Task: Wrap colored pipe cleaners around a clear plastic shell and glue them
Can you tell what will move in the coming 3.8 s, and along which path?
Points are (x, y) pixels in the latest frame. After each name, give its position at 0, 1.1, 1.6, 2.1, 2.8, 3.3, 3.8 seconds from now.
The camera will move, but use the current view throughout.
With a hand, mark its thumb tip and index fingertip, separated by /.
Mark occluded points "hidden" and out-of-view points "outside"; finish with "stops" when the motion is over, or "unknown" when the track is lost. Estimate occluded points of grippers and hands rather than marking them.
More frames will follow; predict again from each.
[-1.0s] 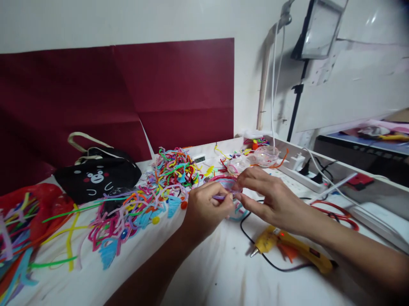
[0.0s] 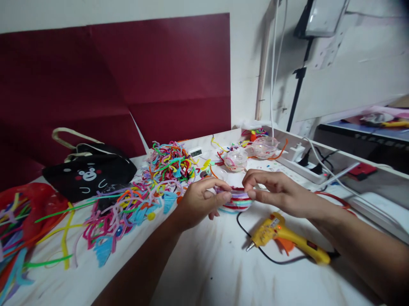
plastic shell wrapped in striped pipe cleaners: (235, 200) (238, 201) (238, 200) (236, 202) (236, 206) (233, 208) (227, 181)
left hand: (235, 197)/(229, 195) (225, 183)/(224, 194) (227, 192)/(226, 194) (226, 192)/(218, 194) (233, 198)/(226, 201) (230, 201)/(234, 206) (209, 170)/(197, 171)
right hand: (242, 193)/(249, 200) (249, 193)/(253, 193) (252, 191)/(255, 192) (252, 195)/(250, 196) (241, 208)/(242, 206) (233, 214)/(238, 212) (238, 190)/(243, 185)

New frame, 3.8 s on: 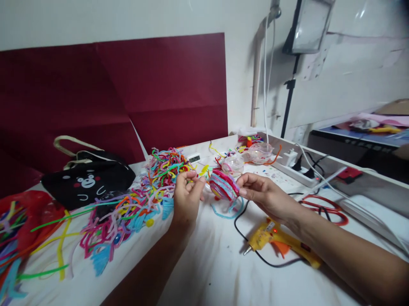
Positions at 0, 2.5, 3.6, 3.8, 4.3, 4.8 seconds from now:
plastic shell wrapped in striped pipe cleaners: (224, 186) (214, 203) (218, 207) stops
yellow hot glue gun: (280, 238) (290, 196) (282, 223) stops
left hand: (207, 176)/(195, 176) (225, 215)/(216, 190) (230, 222)/(221, 192) stops
right hand: (234, 194)/(239, 190) (277, 213)/(277, 206) (281, 232)/(265, 219) (281, 232)/(266, 221) (280, 230)/(266, 221) (277, 230)/(264, 223)

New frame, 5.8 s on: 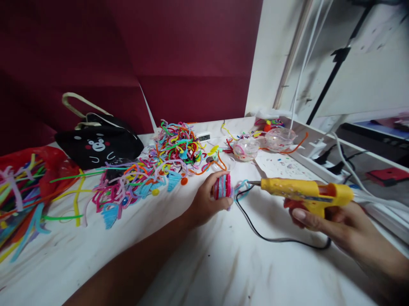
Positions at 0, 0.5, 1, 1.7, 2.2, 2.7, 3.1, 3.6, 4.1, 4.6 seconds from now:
plastic shell wrapped in striped pipe cleaners: (222, 187) (220, 182) (227, 189) (230, 193) (230, 193) (232, 195) (231, 194) (229, 191) (230, 198) (226, 197)
yellow hot glue gun: (305, 192) (288, 226) (283, 233) stops
left hand: (232, 202)/(228, 175) (229, 195)/(226, 170) (236, 204)/(234, 173) (237, 207)/(237, 178) (237, 206)/(235, 177) (239, 209)/(238, 180) (239, 207)/(236, 179) (239, 196)/(230, 173) (235, 187)/(232, 179) (229, 184)/(225, 177)
right hand: (287, 211)/(285, 212) (288, 219)/(289, 221) (232, 200)/(241, 206) (236, 202)/(244, 204) (235, 199)/(245, 205) (234, 199)/(244, 205) (236, 193)/(249, 207) (232, 207)/(239, 211) (227, 212)/(243, 219) (227, 212)/(238, 217)

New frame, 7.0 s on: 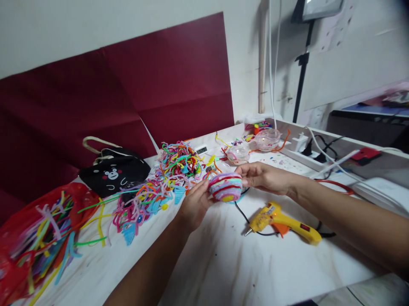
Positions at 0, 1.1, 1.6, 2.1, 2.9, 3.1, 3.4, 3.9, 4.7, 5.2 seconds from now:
plastic shell wrapped in striped pipe cleaners: (226, 187) (214, 181) (208, 179) (199, 176) (183, 171) (177, 166) (168, 163) (162, 163) (182, 168) (194, 174)
short hot pink pipe cleaner: hidden hidden hidden hidden hidden hidden hidden (205, 169) (218, 158) (206, 172)
left hand: (212, 177)/(217, 181) (207, 187)/(206, 192) (205, 184)/(202, 191) (197, 179)/(196, 186) (177, 175)/(179, 180) (170, 172)/(172, 178) (163, 169)/(166, 175) (157, 166)/(161, 174) (175, 170)/(176, 178) (191, 174)/(190, 182)
right hand: (235, 190)/(235, 183) (239, 185)/(240, 182) (244, 177)/(243, 174) (250, 171)/(250, 174) (224, 169)/(214, 175) unknown

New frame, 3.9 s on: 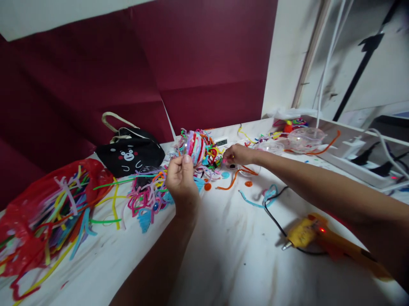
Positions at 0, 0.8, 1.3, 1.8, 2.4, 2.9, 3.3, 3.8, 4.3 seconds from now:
plastic shell wrapped in striped pipe cleaners: (193, 149) (213, 158) (226, 166) (236, 175) (237, 177) (240, 180) (240, 182) stops
short hot pink pipe cleaner: (227, 162) (252, 152) (242, 166) (239, 169) (240, 172) (243, 174) (242, 177) (240, 179) (244, 178)
left hand: (189, 152)/(189, 162) (208, 159)/(204, 168) (224, 166)/(218, 175) (233, 176)/(233, 182) (233, 175)/(228, 185) (233, 176)/(225, 188) (232, 178)/(225, 190) (229, 179)/(223, 189) (227, 180)/(223, 189)
right hand: (219, 165)/(221, 163) (248, 160)/(250, 156) (245, 174)/(246, 169) (243, 165)/(240, 167) (243, 165)/(239, 166) (247, 168)/(244, 170) (243, 172)/(247, 176) (243, 177)/(248, 178) (249, 179)/(246, 174)

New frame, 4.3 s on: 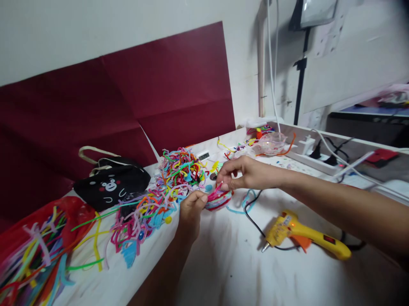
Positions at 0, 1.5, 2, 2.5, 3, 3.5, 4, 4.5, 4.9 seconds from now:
plastic shell wrapped in striped pipe cleaners: (219, 198) (155, 172) (140, 171) (125, 170) (107, 169) (88, 172) (146, 172) (197, 186) (204, 189)
short hot pink pipe cleaner: (215, 192) (237, 235) stops
pale pink pipe cleaner: hidden hidden hidden hidden hidden hidden (185, 197) (218, 174) (217, 179)
left hand: (205, 195)/(204, 205) (137, 169)/(142, 183) (121, 168)/(131, 184) (99, 168)/(112, 187) (76, 171)/(92, 187) (52, 175)/(78, 191) (130, 166)/(140, 182) (191, 179)/(188, 193) (196, 185)/(197, 195)
right hand: (218, 192)/(219, 187) (213, 181)/(209, 186) (199, 200)/(203, 196) (213, 192)/(211, 199) (175, 218)/(175, 212) (160, 207)/(165, 202) (194, 199)/(202, 192) (230, 174)/(241, 175) (227, 177)/(238, 179)

